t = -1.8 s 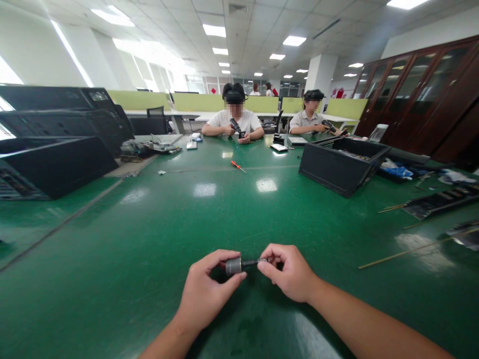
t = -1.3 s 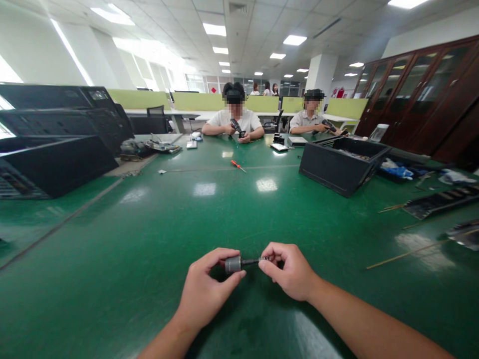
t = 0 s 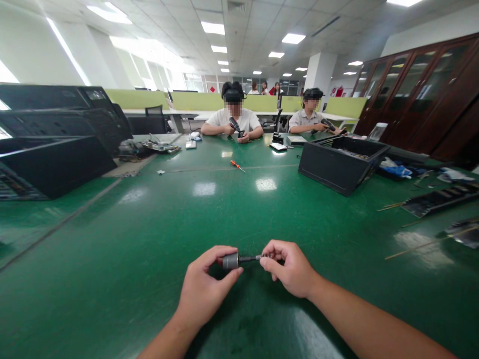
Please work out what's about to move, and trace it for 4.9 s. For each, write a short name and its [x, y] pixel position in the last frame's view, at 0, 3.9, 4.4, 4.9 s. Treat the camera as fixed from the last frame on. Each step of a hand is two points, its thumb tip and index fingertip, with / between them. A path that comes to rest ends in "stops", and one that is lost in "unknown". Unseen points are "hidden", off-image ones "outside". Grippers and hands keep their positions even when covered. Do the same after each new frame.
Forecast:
cylindrical metal solenoid valve with dark stem: [238, 260] hidden hidden [172, 310]
right hand: [260, 261]/[263, 263] [260, 254]/[259, 245] stops

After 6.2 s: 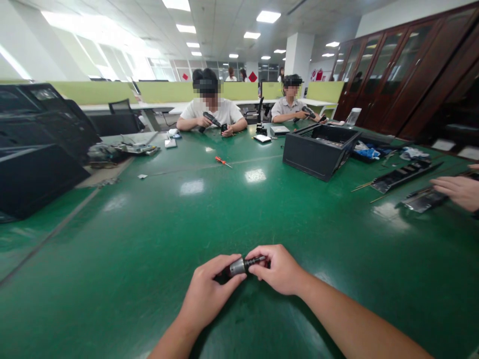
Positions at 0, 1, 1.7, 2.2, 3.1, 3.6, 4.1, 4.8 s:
right hand: [250, 271]/[244, 265] [249, 270]/[247, 268] [249, 270]/[248, 267] [250, 268]/[248, 268] [251, 269]/[249, 268] [251, 267]/[251, 264] [253, 265]/[251, 262] [254, 262]/[253, 260]

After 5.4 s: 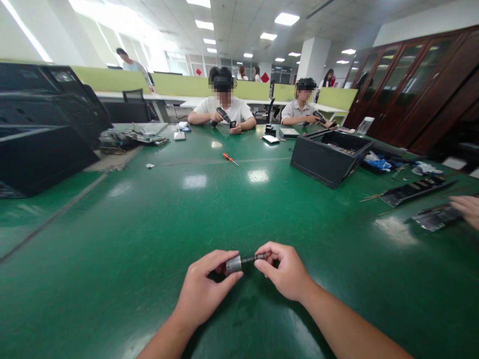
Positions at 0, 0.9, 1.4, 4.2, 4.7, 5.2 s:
right hand: [257, 262]/[255, 261] [258, 261]/[258, 259] [259, 260]/[258, 258] [252, 277]/[244, 273] [253, 277]/[244, 273] [253, 278]/[245, 258]

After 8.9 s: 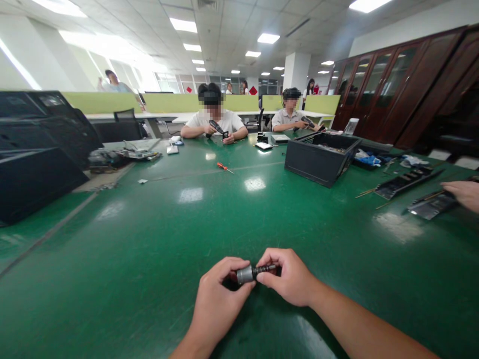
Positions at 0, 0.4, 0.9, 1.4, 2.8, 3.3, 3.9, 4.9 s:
left hand: [249, 280]/[250, 269] [248, 281]/[249, 270] [248, 279]/[248, 269] [248, 280]/[248, 267] [249, 277]/[246, 265] [248, 277]/[245, 264] stops
right hand: [260, 279]/[259, 275] [260, 279]/[260, 275] [260, 278]/[259, 274] [259, 277]/[259, 274] [259, 274]/[260, 270] [259, 273]/[260, 268] [260, 271]/[260, 267] [260, 268]/[263, 263]

